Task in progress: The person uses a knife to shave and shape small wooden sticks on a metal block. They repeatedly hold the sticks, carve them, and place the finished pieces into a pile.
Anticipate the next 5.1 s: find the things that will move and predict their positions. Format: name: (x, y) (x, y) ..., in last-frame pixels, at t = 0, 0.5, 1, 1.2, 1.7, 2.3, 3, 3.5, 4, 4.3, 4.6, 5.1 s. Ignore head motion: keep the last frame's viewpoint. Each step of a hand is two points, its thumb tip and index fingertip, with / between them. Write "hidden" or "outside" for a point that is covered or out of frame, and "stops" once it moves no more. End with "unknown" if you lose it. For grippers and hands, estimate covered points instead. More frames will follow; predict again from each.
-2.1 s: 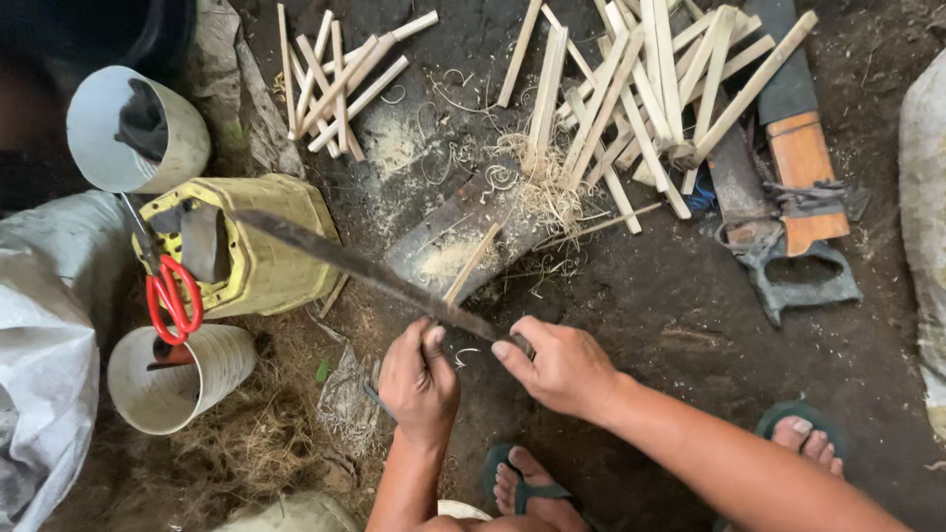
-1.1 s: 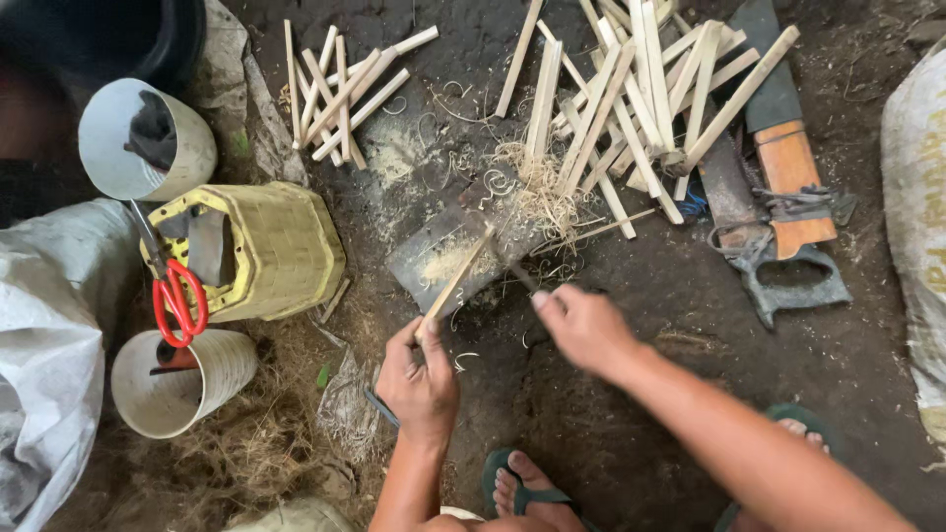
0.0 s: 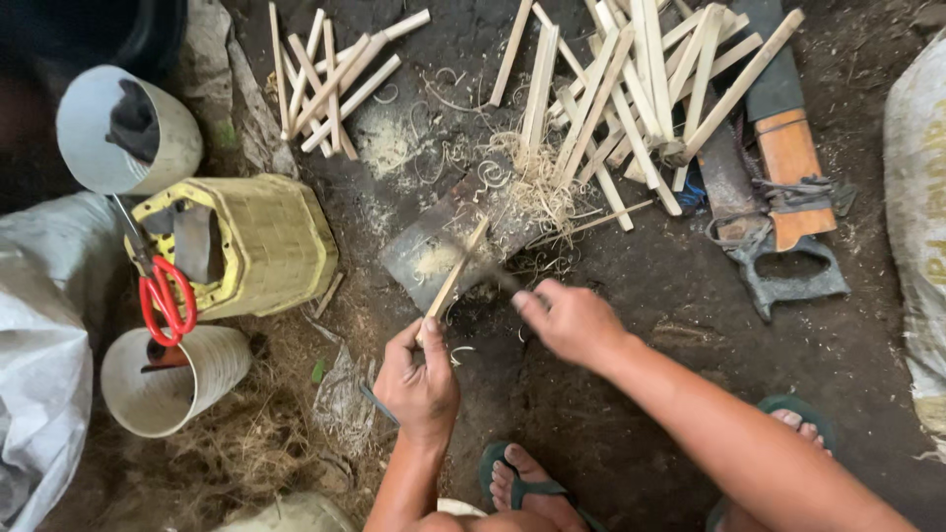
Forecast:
long knife with dark blade: (470, 254) (459, 242) (495, 235) (492, 254) (456, 282) (456, 282) (498, 244) (443, 295) (443, 231) (439, 243) (461, 250) (473, 218)
pale wooden stick: (454, 273) (454, 279) (386, 293) (407, 304) (512, 304) (449, 334) (409, 297) (431, 286) (441, 279) stops
left hand: (430, 324)/(423, 321) (431, 324)/(423, 322) (306, 354)/(321, 354) (310, 355)/(328, 358) (468, 358)/(475, 354) (381, 337)/(393, 317) (397, 314)/(381, 308) (388, 309)/(397, 308) (392, 308)/(405, 314) (385, 313)/(397, 320) (387, 317)/(398, 324) (395, 319)/(406, 325)
right hand: (515, 307)/(539, 315) (533, 289)/(553, 300) (548, 284)/(581, 291) (540, 294)/(571, 272) (538, 258)/(523, 250) (501, 322)/(500, 291) (538, 313)/(544, 319) (486, 337)/(497, 335) (499, 298)/(515, 308) (499, 309)/(515, 317) (507, 301)/(528, 310) (524, 286)/(544, 305)

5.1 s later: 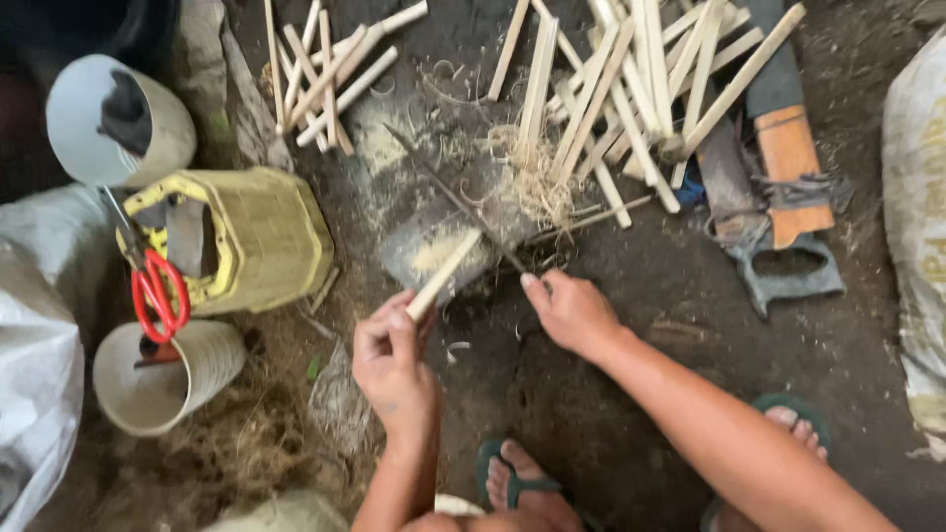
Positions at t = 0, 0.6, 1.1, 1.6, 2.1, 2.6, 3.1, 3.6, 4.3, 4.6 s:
long knife with dark blade: (476, 219) (469, 263) (473, 269) (435, 289) (440, 285) (451, 295) (411, 317) (488, 278) (504, 260) (437, 290)
pale wooden stick: (442, 276) (456, 278) (455, 275) (465, 275) (468, 274) (468, 281) (468, 282) (476, 280) (473, 283) (468, 272)
left hand: (398, 321)/(409, 327) (429, 320)/(430, 312) (425, 321)/(428, 317) (437, 323)/(437, 318) (441, 336)/(444, 319) (453, 348)/(460, 330) (458, 344)/(458, 338) (470, 349)/(465, 345) (458, 344)/(456, 340) (440, 340)/(442, 334)
right hand: (527, 286)/(547, 305) (522, 307)/(540, 316) (534, 304)/(554, 315) (524, 331)/(543, 334) (531, 330)/(543, 333) (531, 339)/(546, 344) (529, 356)/(539, 359) (545, 315)/(568, 330) (549, 291)/(570, 307) (532, 337)/(547, 338)

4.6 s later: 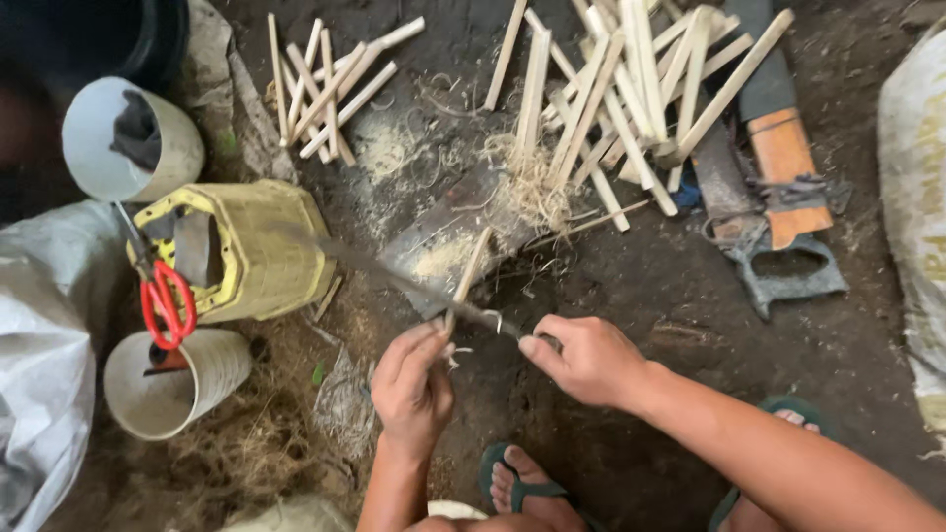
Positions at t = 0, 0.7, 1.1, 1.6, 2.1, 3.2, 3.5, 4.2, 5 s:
long knife with dark blade: (436, 297) (515, 242) (477, 273) (492, 240) (494, 232) (489, 277) (468, 250) (482, 265) (521, 250)
pale wooden stick: (467, 279) (459, 280) (443, 274) (436, 267) (431, 270) (433, 287) (443, 283) (440, 278) (442, 295)
left hand: (440, 346)/(442, 340) (431, 328)/(426, 312) (414, 312)/(426, 322) (407, 307)/(423, 323) (392, 314)/(408, 326) (410, 328)/(404, 317) (420, 327)/(412, 318) (431, 330)/(419, 321) (415, 339)/(406, 325)
right hand: (531, 342)/(546, 343) (560, 289)/(582, 305) (523, 319)/(535, 335) (537, 291)/(555, 312) (547, 284)/(572, 300) (539, 312)/(557, 318) (535, 312)/(552, 314) (536, 303)/(558, 312) (565, 298)/(592, 307)

